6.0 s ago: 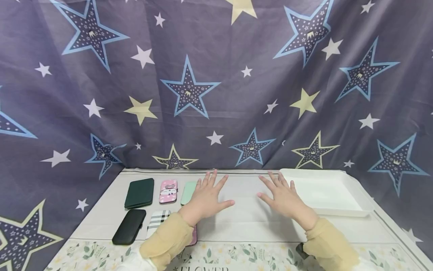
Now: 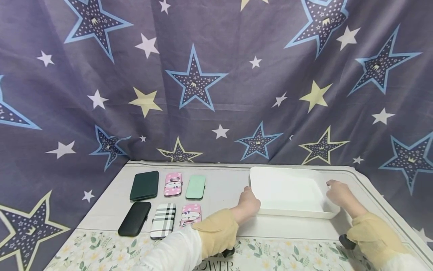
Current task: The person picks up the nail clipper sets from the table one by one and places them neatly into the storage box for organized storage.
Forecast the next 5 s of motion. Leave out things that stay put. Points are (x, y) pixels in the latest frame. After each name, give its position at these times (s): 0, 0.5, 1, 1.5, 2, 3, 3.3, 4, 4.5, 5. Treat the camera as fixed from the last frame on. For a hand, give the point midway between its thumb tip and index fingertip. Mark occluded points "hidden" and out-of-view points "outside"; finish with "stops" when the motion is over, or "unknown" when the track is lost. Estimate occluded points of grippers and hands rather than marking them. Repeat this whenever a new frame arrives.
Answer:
white plastic storage tray: (292, 192) (284, 194) (275, 196) (266, 199) (256, 201) (251, 204) stops
left hand: (246, 194) (239, 198) (229, 200) (220, 203) (211, 205) (204, 210) (203, 210) (201, 207) (191, 216) (188, 215)
right hand: (323, 186) (314, 187) (304, 188) (295, 188) (285, 189) (277, 191) (277, 189) (280, 185) stops

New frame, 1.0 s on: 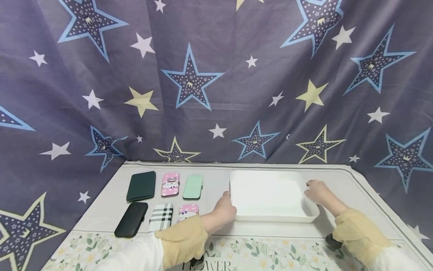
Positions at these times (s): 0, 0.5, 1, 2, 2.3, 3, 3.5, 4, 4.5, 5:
white plastic storage tray: (272, 196) (264, 198) (254, 200) (249, 204) stops
left hand: (227, 200) (217, 202) (208, 205) (201, 210) (200, 210) (198, 207) (188, 216) (185, 216) (184, 214) (185, 211)
right hand: (301, 187) (292, 187) (282, 188) (274, 190) (274, 188) (277, 184) stops

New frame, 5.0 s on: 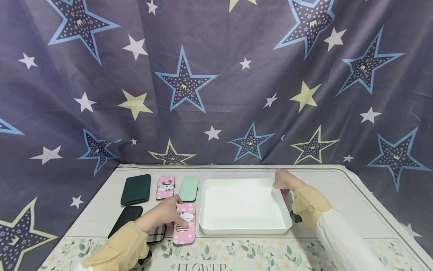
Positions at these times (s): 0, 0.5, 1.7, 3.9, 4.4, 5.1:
pink polka-dot cartoon nail clipper case: (185, 224) (185, 221) (213, 183) (268, 194) stops
left hand: (180, 214) (177, 211) (204, 175) (258, 189) stops

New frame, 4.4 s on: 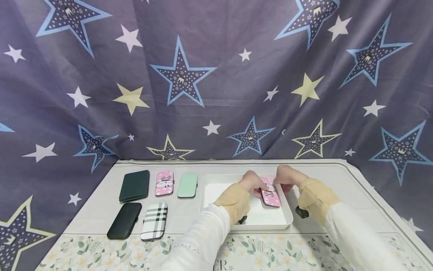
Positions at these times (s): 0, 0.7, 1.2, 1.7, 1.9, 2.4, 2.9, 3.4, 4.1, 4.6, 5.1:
left hand: (259, 187) (256, 187) (254, 185) (254, 162) (249, 154) (226, 158) (202, 181) (172, 194) (164, 207) (162, 209) (160, 210)

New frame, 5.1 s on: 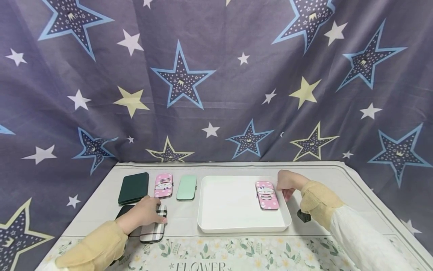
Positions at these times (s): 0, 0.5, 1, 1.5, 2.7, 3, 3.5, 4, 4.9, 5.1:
white plaid nail clipper case: (154, 224) (155, 223) (157, 220) (156, 220) (170, 200) (175, 194) (187, 180) (206, 169) (230, 168) (236, 172)
left hand: (159, 212) (158, 211) (154, 208) (152, 209) (167, 189) (171, 182) (179, 170) (200, 162) (223, 162) (228, 165)

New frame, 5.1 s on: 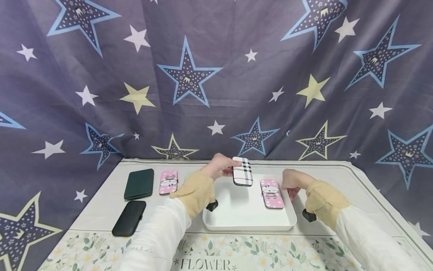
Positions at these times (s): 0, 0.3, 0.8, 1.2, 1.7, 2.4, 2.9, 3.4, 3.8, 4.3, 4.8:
white plaid nail clipper case: (242, 171) (247, 178) (250, 189) (250, 193) stops
left hand: (233, 164) (237, 170) (240, 180) (241, 184) (240, 185) (237, 184) (237, 184) (234, 175) (221, 170) (190, 173) (152, 181)

